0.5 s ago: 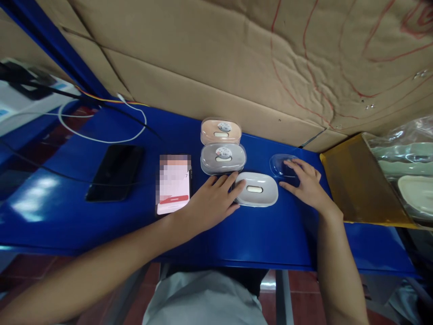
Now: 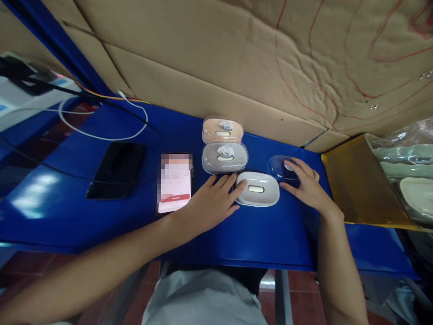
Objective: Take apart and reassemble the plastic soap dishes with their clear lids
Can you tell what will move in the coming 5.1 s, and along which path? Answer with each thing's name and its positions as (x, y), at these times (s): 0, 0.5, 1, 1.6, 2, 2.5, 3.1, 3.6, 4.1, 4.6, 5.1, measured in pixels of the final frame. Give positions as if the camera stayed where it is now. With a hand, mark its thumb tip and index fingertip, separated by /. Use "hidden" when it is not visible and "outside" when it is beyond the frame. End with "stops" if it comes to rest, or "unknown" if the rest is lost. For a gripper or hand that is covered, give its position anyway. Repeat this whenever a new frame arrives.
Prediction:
clear lid with sticker: (283, 168) (283, 175) (279, 182) (260, 190) (259, 191) (258, 188) stops
left hand: (236, 202)/(247, 182) (238, 205)/(247, 185) (242, 205)/(251, 179) (244, 205)/(250, 179) (242, 204)/(251, 179) (241, 201)/(248, 175) (242, 202)/(249, 176) (241, 202)/(248, 175) (242, 202)/(250, 175) (245, 202)/(251, 174) (246, 203)/(252, 174)
right hand: (282, 182)/(285, 163) (278, 187)/(284, 165) (275, 197)/(278, 168) (255, 210)/(257, 175) (259, 211)/(259, 177) (255, 208)/(257, 175) stops

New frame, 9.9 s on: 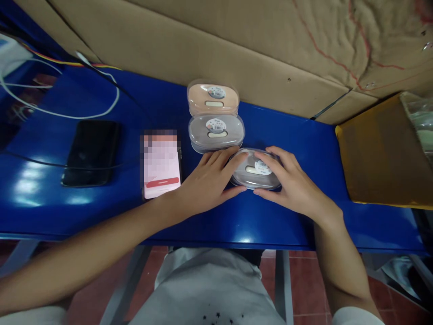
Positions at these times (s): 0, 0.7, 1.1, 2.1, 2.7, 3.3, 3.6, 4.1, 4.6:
grey soap dish: (255, 171) (251, 172) (250, 172) (251, 173) (251, 171) (284, 149) (296, 143) stops
clear lid with sticker: (256, 168) (253, 169) (251, 169) (252, 170) (252, 168) (284, 146) (297, 139) stops
grey slotted soap dish tray: (216, 134) (216, 134) (216, 134) (216, 134) (216, 134) (218, 135) (224, 150) (231, 182) (232, 182)
clear lid with sticker: (216, 129) (216, 129) (216, 129) (216, 129) (216, 129) (218, 132) (224, 146) (226, 138) (233, 136)
left hand: (245, 187)/(248, 156) (246, 189)/(248, 156) (244, 189)/(246, 157) (239, 190)/(246, 158) (239, 185)/(248, 157) (229, 159)/(233, 137) (223, 169)/(226, 144) (227, 161)/(224, 134) (232, 153)/(234, 132)
right hand: (257, 189)/(255, 153) (254, 193)/(254, 153) (253, 191)/(254, 154) (251, 193)/(247, 156) (250, 191)/(252, 156) (281, 167)/(287, 140) (277, 167)/(279, 144) (250, 196)/(248, 167) (242, 203)/(235, 183)

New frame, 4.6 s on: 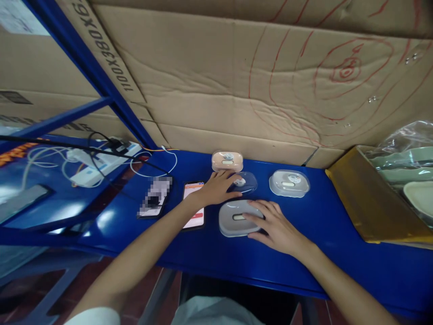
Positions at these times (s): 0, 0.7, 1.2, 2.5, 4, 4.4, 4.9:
grey slotted soap dish tray: (241, 218) (248, 207) (246, 209) (243, 214) stops
clear lid with sticker: (241, 182) (240, 182) (240, 182) (240, 182) (243, 205) (243, 211) (242, 211)
cream soap dish base: hidden (242, 236) (243, 247) (244, 222) hidden hidden hidden
left hand: (241, 194)/(241, 180) (231, 248)/(233, 242) (231, 265)/(234, 245) (235, 231)/(230, 203) (236, 218)/(242, 195) (233, 229)/(239, 207) (233, 231)/(238, 208)
right hand: (249, 235)/(242, 217) (258, 220)/(253, 204) (264, 213)/(258, 198) (255, 232)/(247, 211) (259, 230)/(256, 201) (256, 231)/(250, 207) (256, 229)/(248, 208)

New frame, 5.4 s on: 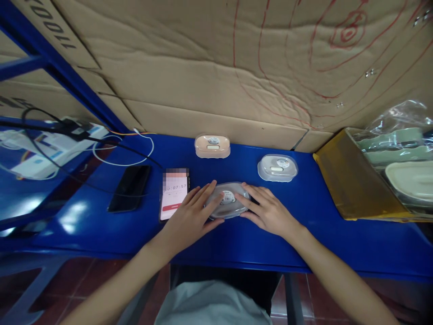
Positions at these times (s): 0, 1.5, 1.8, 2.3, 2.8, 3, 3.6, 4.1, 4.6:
grey slotted soap dish tray: (228, 202) (255, 165) stops
clear lid with sticker: (228, 199) (256, 162) stops
peach slotted soap dish tray: (212, 147) (216, 154) (220, 168) (225, 194) (223, 199) (227, 205) (227, 205) (232, 200) (232, 194)
clear lid with sticker: (212, 144) (216, 151) (220, 166) (225, 190) (218, 167) (220, 170) (220, 173) (213, 163) (213, 163)
left hand: (221, 217)/(225, 195) (217, 162)/(219, 146) (220, 177)/(223, 160) (226, 207)/(231, 184) (220, 179)/(219, 160) (222, 182)/(222, 163) (221, 184)/(225, 166) (235, 210)/(245, 193) (235, 209)/(238, 193)
right hand: (242, 214)/(233, 196) (245, 207)/(236, 192) (244, 206)/(239, 187) (245, 206)/(243, 182) (240, 216)/(236, 203) (238, 223)/(237, 212) (236, 223)/(230, 206) (241, 218)/(239, 208) (244, 214)/(237, 203)

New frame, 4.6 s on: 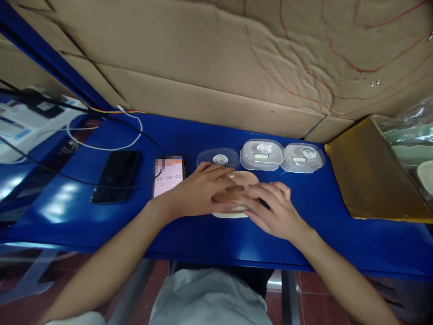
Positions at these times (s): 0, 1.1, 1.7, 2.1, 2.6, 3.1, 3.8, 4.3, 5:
peach slotted soap dish tray: (234, 189) (231, 176) (233, 178) (231, 179) (239, 181) (231, 199) (233, 187) (229, 181) (229, 182)
clear lid with sticker: (218, 161) (218, 161) (218, 161) (218, 161) (218, 161) (218, 161) (214, 151) (213, 146) (230, 176)
cream soap dish base: (232, 206) (233, 207) (234, 218) (235, 219) (227, 220) (231, 209) hidden hidden hidden
left hand: (237, 205)/(240, 186) (231, 191)/(233, 175) (231, 194)/(237, 176) (232, 235)/(235, 211) (208, 238)/(215, 222) (213, 214)/(214, 190) (214, 175)/(214, 154) (209, 160)/(212, 139) (214, 188)/(229, 167)
right hand: (247, 210)/(239, 199) (238, 227)/(235, 220) (239, 241)/(236, 224) (248, 203)/(243, 188) (247, 199)/(249, 172) (245, 215)/(238, 195) (245, 205)/(238, 183) (246, 204)/(238, 187) (247, 202)/(250, 172)

